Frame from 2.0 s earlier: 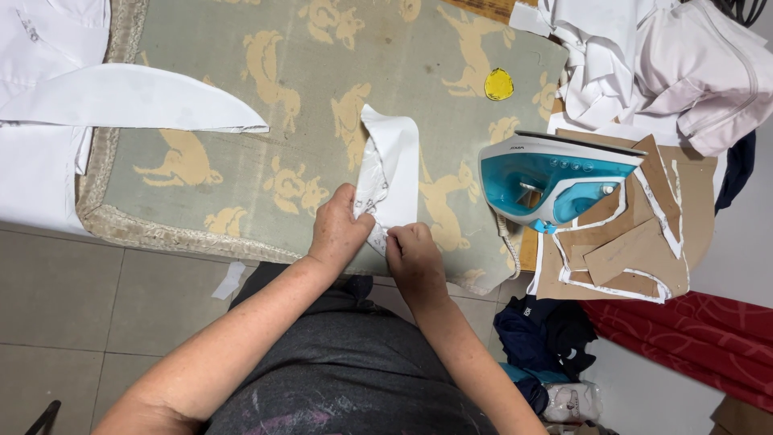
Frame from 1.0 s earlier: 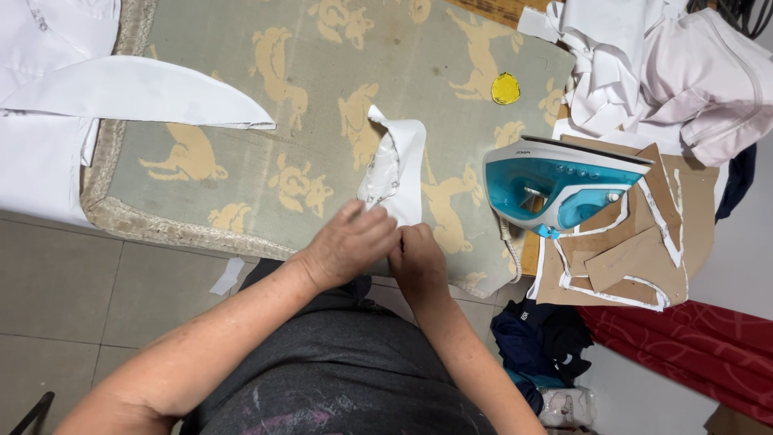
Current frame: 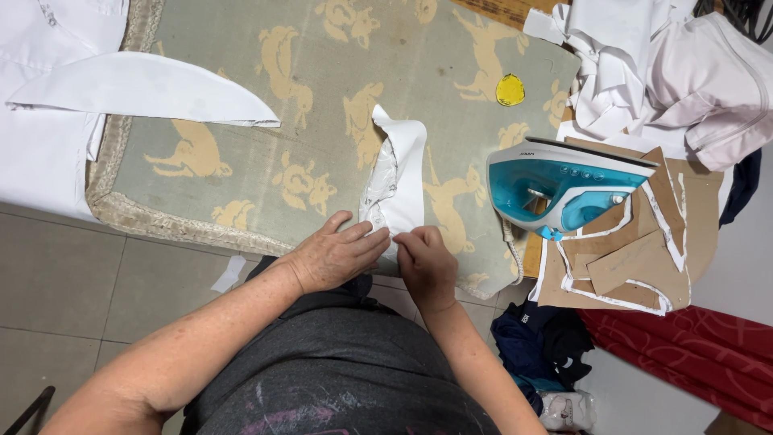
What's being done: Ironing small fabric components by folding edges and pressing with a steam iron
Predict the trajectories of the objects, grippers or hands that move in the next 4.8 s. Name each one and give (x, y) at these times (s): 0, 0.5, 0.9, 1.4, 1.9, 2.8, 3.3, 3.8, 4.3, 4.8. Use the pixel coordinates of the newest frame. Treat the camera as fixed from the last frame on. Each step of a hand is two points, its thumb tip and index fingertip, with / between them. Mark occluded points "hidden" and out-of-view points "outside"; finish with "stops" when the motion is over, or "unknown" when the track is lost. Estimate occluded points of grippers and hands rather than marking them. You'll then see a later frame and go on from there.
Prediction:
left hand: (380, 260)/(388, 241) (382, 262)/(388, 239) (383, 253)/(383, 225) (377, 206)/(359, 186) (372, 186)/(368, 190) (380, 197)/(372, 195) stops
right hand: (403, 242)/(399, 240) (401, 241)/(398, 239) (398, 240)/(396, 237) (397, 238)/(399, 239) (398, 240)/(397, 231) (401, 244)/(398, 222) (400, 243)/(393, 227) (399, 243)/(394, 229) (399, 245)/(397, 236) (404, 245)/(403, 240)

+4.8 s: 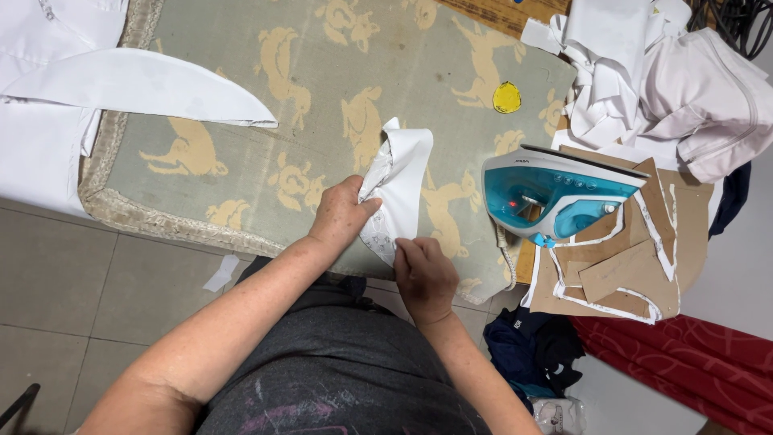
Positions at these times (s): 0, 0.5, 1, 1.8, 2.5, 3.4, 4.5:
left hand: (376, 202)/(368, 199) (375, 201)/(367, 199) (374, 198)/(367, 198) (372, 197)/(365, 197) (393, 214)/(376, 194) (385, 230)/(373, 197) (385, 233)/(371, 191)
right hand: (401, 249)/(400, 243) (396, 244)/(399, 242) (393, 252)/(392, 248) (395, 254)/(387, 236) (395, 237)/(395, 238) stops

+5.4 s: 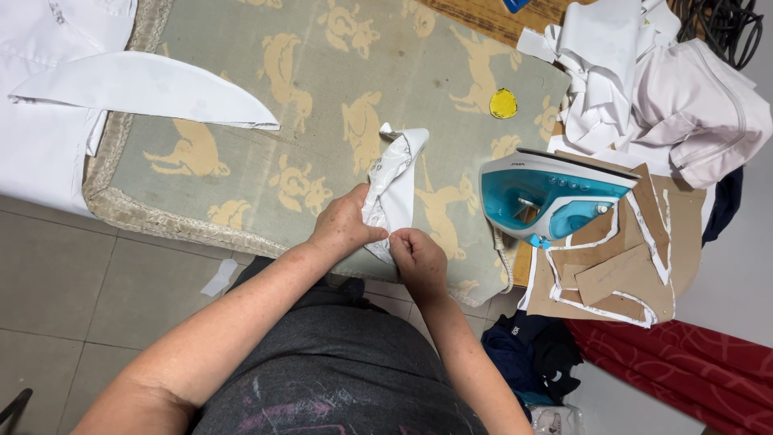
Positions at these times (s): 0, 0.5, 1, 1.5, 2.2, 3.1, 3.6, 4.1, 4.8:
teal and white steam iron: (553, 196) (553, 196) (553, 196) (553, 195) (441, 304) (435, 307) (434, 304) (431, 296) (433, 294)
left hand: (385, 236)/(375, 198) (379, 226)/(369, 196) (379, 228)/(374, 197) (379, 229)/(370, 197) (379, 229)/(367, 198) (380, 224)/(367, 200) (382, 222)/(366, 195) (380, 221)/(372, 200) (382, 201)/(373, 184)
right hand: (391, 236)/(393, 240) (374, 262)/(384, 239) (384, 254)/(385, 253) (498, 234)/(550, 238) (433, 297)/(446, 269) (419, 292)/(433, 272) (417, 290)/(433, 268) (413, 286)/(428, 261) (412, 279)/(430, 256)

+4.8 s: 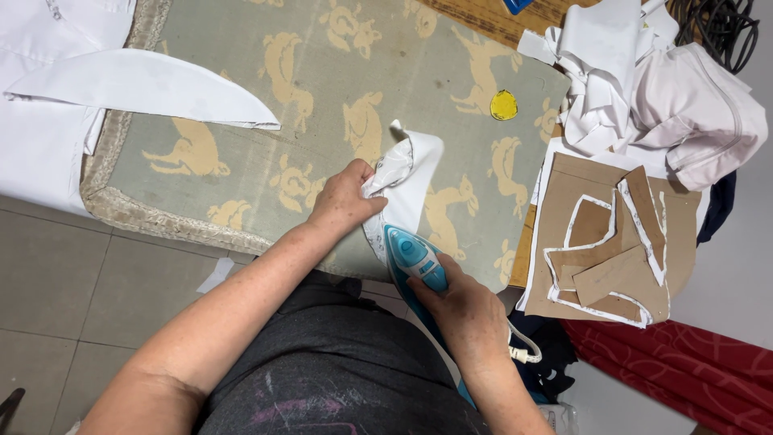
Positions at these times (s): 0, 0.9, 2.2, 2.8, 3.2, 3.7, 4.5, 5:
teal and white steam iron: (435, 296) (443, 297) (441, 285) (439, 282) (440, 284) (441, 282) (442, 290) (438, 284)
left hand: (383, 203)/(373, 185) (389, 203)/(382, 208) (368, 167)/(384, 156) (377, 204)/(378, 188) (383, 194)/(372, 188) (370, 207)/(377, 186) (369, 208)/(378, 187) (378, 208)/(373, 191)

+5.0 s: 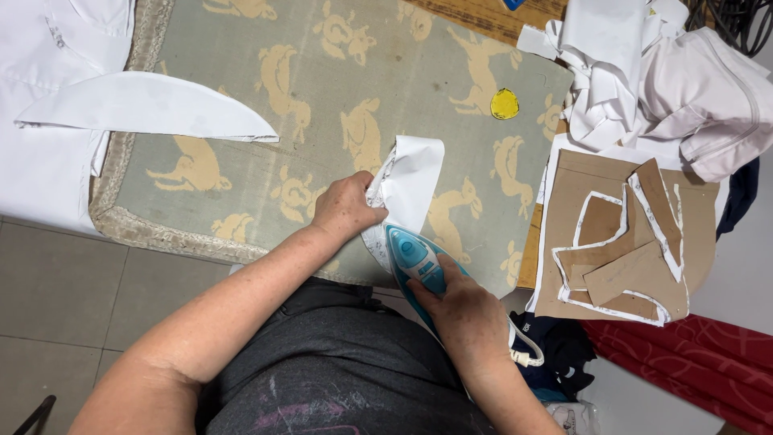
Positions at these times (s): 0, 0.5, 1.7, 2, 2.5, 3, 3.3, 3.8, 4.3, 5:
small white fabric piece with printed lining: (405, 193) (403, 194) (401, 209) (409, 218) (414, 261) (388, 261) (360, 272) (364, 224) (345, 210) (337, 203)
teal and white steam iron: (438, 291) (439, 291) (546, 166) (531, 225) (543, 223) stops
left hand: (381, 214)/(375, 196) (376, 213)/(374, 198) (388, 221)/(393, 200) (399, 232)/(406, 202) (390, 270)/(396, 253) (350, 223)/(382, 244) (376, 255)/(375, 241) (361, 211)/(389, 182) (331, 199)/(345, 160) (322, 216)/(318, 211)
right hand: (411, 282)/(438, 257) (411, 284)/(431, 263) (541, 195)/(565, 193) (507, 254)/(524, 251) (439, 251)/(428, 224) (478, 245)/(469, 228) (397, 261)/(389, 236) (410, 229)/(414, 222) (365, 222)/(382, 198) (371, 211)/(376, 200)

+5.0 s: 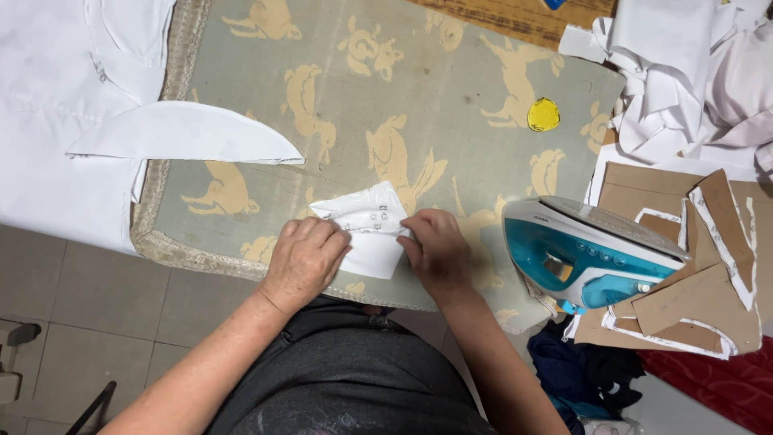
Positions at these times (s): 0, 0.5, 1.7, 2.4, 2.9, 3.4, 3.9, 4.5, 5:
left hand: (350, 244)/(345, 239) (352, 250)/(351, 224) (358, 242)/(356, 242) (358, 229)/(357, 216) (384, 209)/(375, 204) (384, 204)/(378, 187) (385, 224)/(397, 221) (393, 237)/(393, 230) (398, 236)/(393, 234)
right hand: (399, 236)/(405, 225) (396, 235)/(391, 239) (397, 231)/(391, 235) (383, 264)/(381, 251) (370, 274)/(367, 262) (380, 271)/(377, 257) (395, 256)/(416, 229) (399, 246)/(415, 223) (406, 234)/(410, 230)

